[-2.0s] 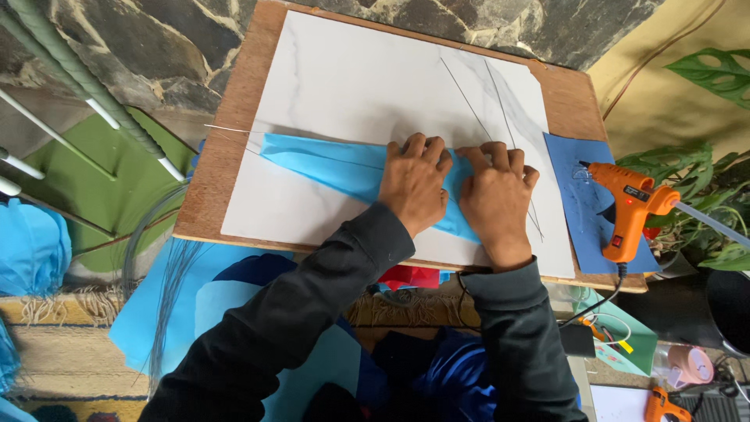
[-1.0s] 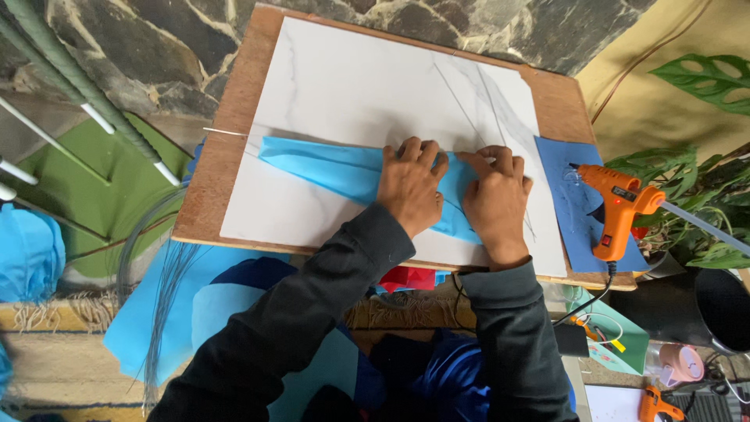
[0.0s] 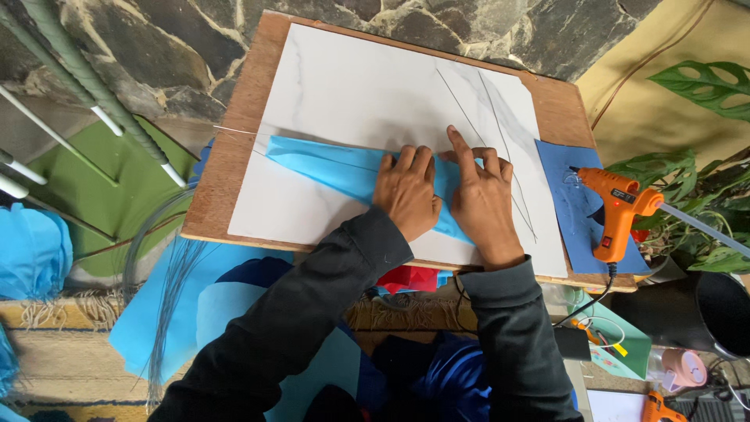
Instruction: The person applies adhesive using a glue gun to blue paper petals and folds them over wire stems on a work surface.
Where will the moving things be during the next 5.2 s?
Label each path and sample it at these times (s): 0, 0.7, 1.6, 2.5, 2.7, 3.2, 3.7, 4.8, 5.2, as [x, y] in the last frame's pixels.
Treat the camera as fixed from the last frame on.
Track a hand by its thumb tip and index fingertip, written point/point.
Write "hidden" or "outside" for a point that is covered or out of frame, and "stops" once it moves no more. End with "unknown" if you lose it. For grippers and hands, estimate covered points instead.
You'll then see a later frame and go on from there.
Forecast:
blue paper petal with wire stems: [384, 181] [393, 186] [394, 186] [393, 181] [391, 182] [395, 193] [393, 193] [386, 188] [380, 188]
left hand: [433, 197]/[428, 163] [377, 180]/[375, 165] [382, 183]/[390, 162] [381, 185]/[376, 153] [375, 193]/[380, 159] [376, 180]/[377, 169] [369, 173]/[370, 168] [366, 144]/[371, 153] [366, 147]/[368, 159]
right hand: [469, 188]/[451, 128] [464, 192]/[446, 132] [425, 176]/[404, 162] [428, 221]/[416, 201] [430, 229]/[418, 209] [431, 242]/[409, 232] [430, 242]/[408, 238] [455, 180]/[434, 169] [422, 181]/[401, 164]

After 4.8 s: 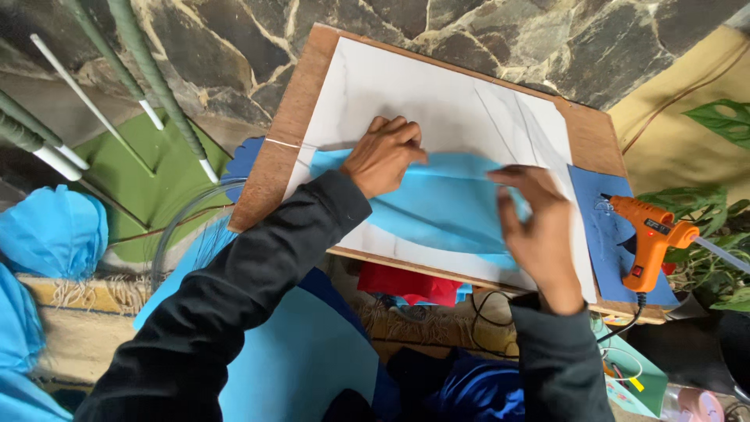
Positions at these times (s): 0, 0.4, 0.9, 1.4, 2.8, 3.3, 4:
left hand: [409, 156]/[413, 164] [410, 158]/[410, 170] [416, 180]/[419, 180] [418, 184]/[415, 184] [420, 189]/[421, 185] [423, 192]/[428, 186] [421, 192]/[437, 184]
right hand: [502, 197]/[482, 184] [461, 196]/[442, 177] [486, 198]/[463, 177] [532, 186]/[503, 168] [539, 172]/[526, 158] [497, 175]/[509, 146] [491, 189]/[509, 148]

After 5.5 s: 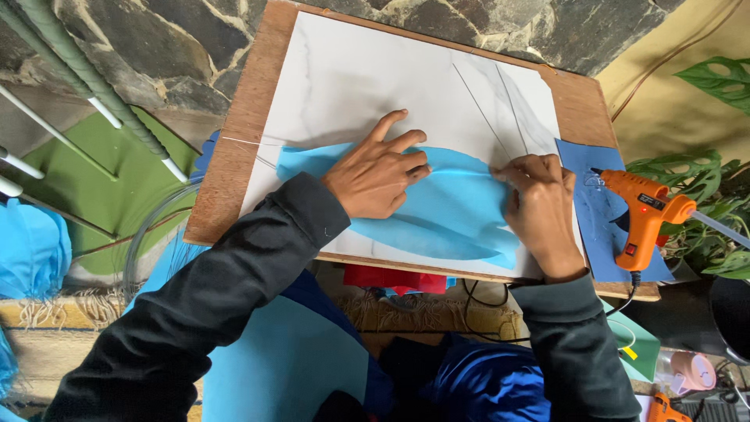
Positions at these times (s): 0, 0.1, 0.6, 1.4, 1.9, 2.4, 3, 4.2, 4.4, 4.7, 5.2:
blue paper petal with wire stems: [411, 202] [413, 202] [409, 200] [406, 197] [406, 199] [397, 194] [394, 203] [395, 197] [395, 197] [400, 199] [407, 205]
left hand: [401, 180]/[401, 180] [400, 181]/[398, 180] [398, 183]/[392, 188] [392, 169]/[384, 173] [394, 177]/[393, 169] [351, 151]/[364, 145] [382, 212]/[358, 165] [366, 208]/[339, 162] [366, 206]/[341, 162] [358, 212]/[342, 166] [355, 215]/[342, 167]
right hand: [515, 194]/[497, 180] [518, 193]/[501, 181] [466, 177]/[448, 172] [449, 191]/[420, 171] [456, 195]/[427, 178] [420, 199]/[395, 167] [413, 198]/[387, 165] [421, 193]/[400, 163] [423, 198]/[405, 163] [426, 206]/[413, 165] [352, 275]/[368, 218]

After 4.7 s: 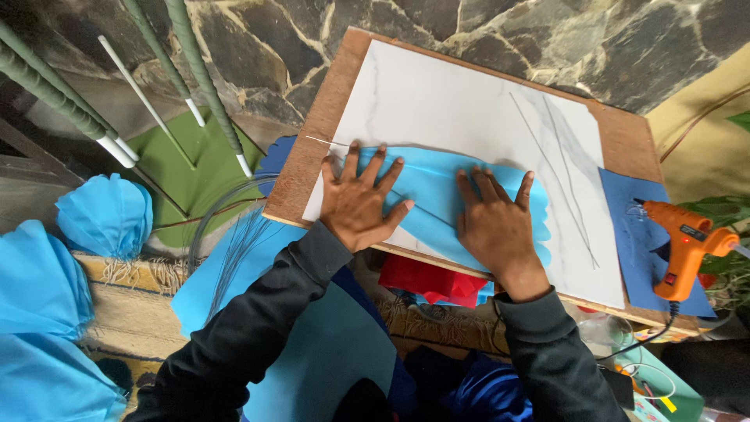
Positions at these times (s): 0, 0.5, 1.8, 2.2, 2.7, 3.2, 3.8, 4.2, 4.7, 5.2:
blue paper petal with wire stems: [446, 202] [455, 206] [466, 217] [525, 242] hidden outside outside outside outside outside
left hand: [409, 208]/[399, 168] [407, 210]/[398, 169] [479, 292]/[489, 239] [529, 248]/[518, 243] outside outside/[496, 339] outside/[461, 421] [459, 418]/[430, 411] [462, 412]/[414, 410] [461, 395]/[449, 395]
right hand: [469, 211]/[460, 174] [400, 260]/[419, 211] [548, 396]/[559, 375] [540, 388]/[562, 370] outside outside/[580, 363] outside/[481, 405] outside outside [449, 414]/[461, 418]

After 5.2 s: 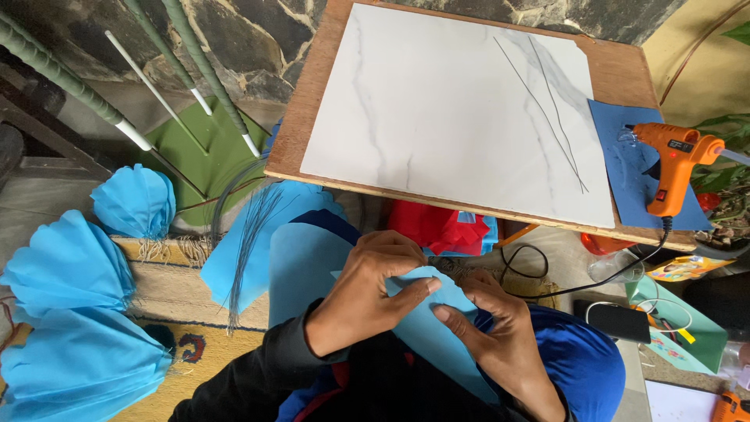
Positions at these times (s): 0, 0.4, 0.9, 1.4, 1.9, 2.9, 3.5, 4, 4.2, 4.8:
blue paper petal with wire stems: [434, 328] [430, 327] [427, 325] [428, 282] [416, 150] [420, 140] [426, 133] stops
left hand: [440, 282]/[430, 285] [434, 287]/[444, 241] [433, 274]/[430, 211] [415, 229]/[395, 152] [371, 68]/[353, 24] [445, 160]/[448, 122] [455, 149]/[460, 138] [516, 239]/[520, 229] [509, 242]/[515, 240] [487, 253]/[487, 254]
right hand: [437, 309]/[448, 313] [432, 311]/[458, 321] [429, 308]/[435, 300] [448, 332]/[445, 309] [464, 142]/[480, 152] [576, 205]/[597, 191] [548, 230]/[556, 212] [532, 262]/[546, 241] [532, 276]/[546, 254] [554, 312]/[555, 274]

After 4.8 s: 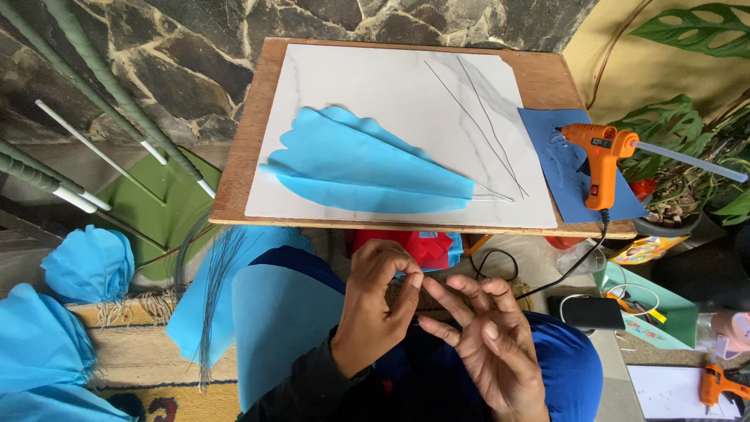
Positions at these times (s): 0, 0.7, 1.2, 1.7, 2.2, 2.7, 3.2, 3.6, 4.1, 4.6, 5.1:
left hand: [417, 278]/[420, 278] [447, 313]/[457, 303] [443, 315]/[441, 318] [433, 305]/[446, 310] [439, 319]/[463, 316] [422, 309]/[458, 306] [395, 291]/[401, 265] [421, 237]/[409, 204] [417, 233]/[405, 200] [341, 192]/[307, 166] [325, 161]/[290, 143]
right hand: [485, 328]/[482, 289] [561, 338]/[538, 293] [536, 387]/[519, 317] [470, 328]/[458, 308] [453, 323]/[453, 317] [477, 314]/[472, 316] [460, 303]/[461, 296] [495, 223]/[482, 208] [468, 224]/[456, 207] stops

